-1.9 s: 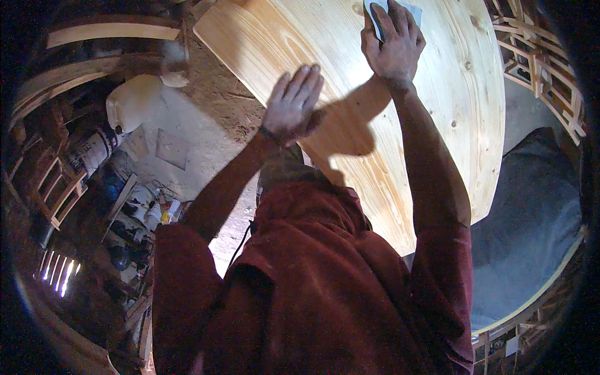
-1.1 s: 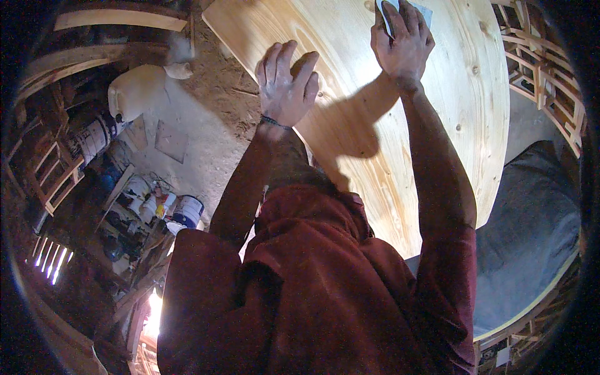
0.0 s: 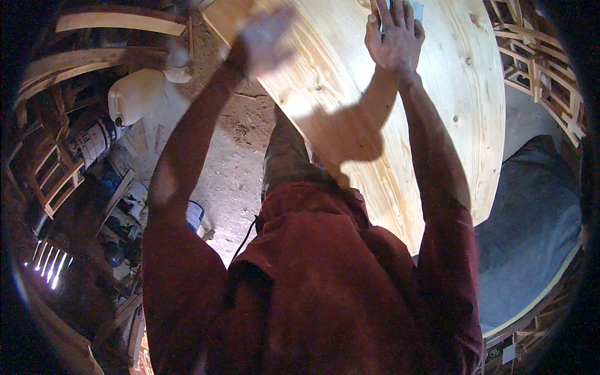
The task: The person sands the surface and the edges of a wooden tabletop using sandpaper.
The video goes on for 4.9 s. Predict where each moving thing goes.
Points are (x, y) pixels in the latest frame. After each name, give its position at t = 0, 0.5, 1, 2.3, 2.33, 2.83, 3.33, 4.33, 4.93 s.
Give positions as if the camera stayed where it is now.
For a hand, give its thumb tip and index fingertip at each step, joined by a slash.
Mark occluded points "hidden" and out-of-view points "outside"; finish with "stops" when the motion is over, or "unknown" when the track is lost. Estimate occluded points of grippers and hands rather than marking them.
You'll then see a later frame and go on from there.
pale blue sandpaper sheet: (397, 11) outside (337, 87) (274, 9) outside (261, 19) outside outside outside
left hand: (288, 52)/(293, 21) outside (234, 3)/outside outside outside (204, 10)/(198, 0) (281, 26)/outside (304, 8)/outside outside
right hand: (372, 28)/(377, 8) (295, 20)/outside (320, 109)/(316, 84) (259, 36)/(251, 14) (244, 12)/outside (247, 45)/(239, 25) outside outside outside

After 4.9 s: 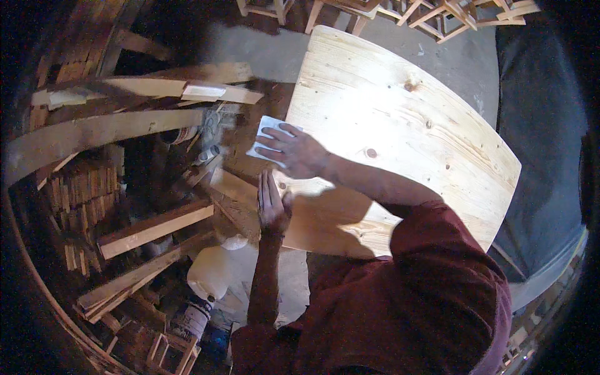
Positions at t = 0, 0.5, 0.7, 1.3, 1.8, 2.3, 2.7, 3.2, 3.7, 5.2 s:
pale blue sandpaper sheet: (274, 141) (301, 109) (450, 90) (485, 170) (472, 134) (463, 116) (459, 124) (496, 145) (490, 166) (485, 183)
left hand: (286, 196)/(274, 181) (316, 205)/(304, 180) (309, 213)/(300, 187) (340, 52)/(338, 32) (347, 37)/(336, 34) (410, 70)/(403, 64) (439, 92)/(435, 81) (470, 135)/(478, 120) (476, 138)/(485, 123) (478, 143)/(490, 131)
right hand: (277, 145)/(263, 132) (305, 125)/(295, 105) (429, 85)/(432, 77) (469, 158)/(477, 153) (462, 133)/(468, 124) (455, 124)/(459, 111) (458, 138)/(465, 129) (491, 148)/(494, 146) (489, 171)/(494, 164) (484, 191)/(490, 186)

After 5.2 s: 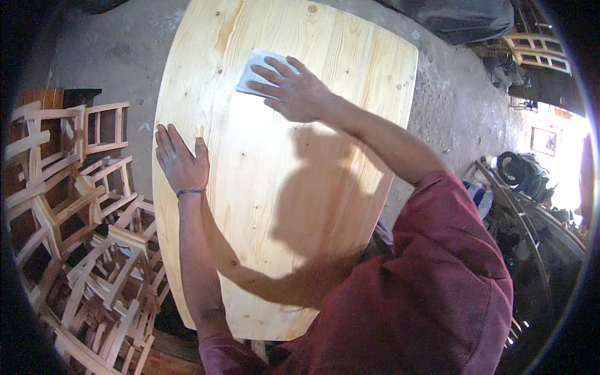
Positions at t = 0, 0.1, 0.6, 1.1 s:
pale blue sandpaper sheet: (264, 75) (316, 25) (387, 22) (335, 60)
left hand: (196, 139)/(168, 124) (200, 136)/(172, 121) (224, 129)/(195, 109) (304, 40)/(298, 16)
right hand: (280, 73)/(268, 59) (318, 43)/(309, 27) (366, 39)/(363, 23) (335, 84)/(331, 64)

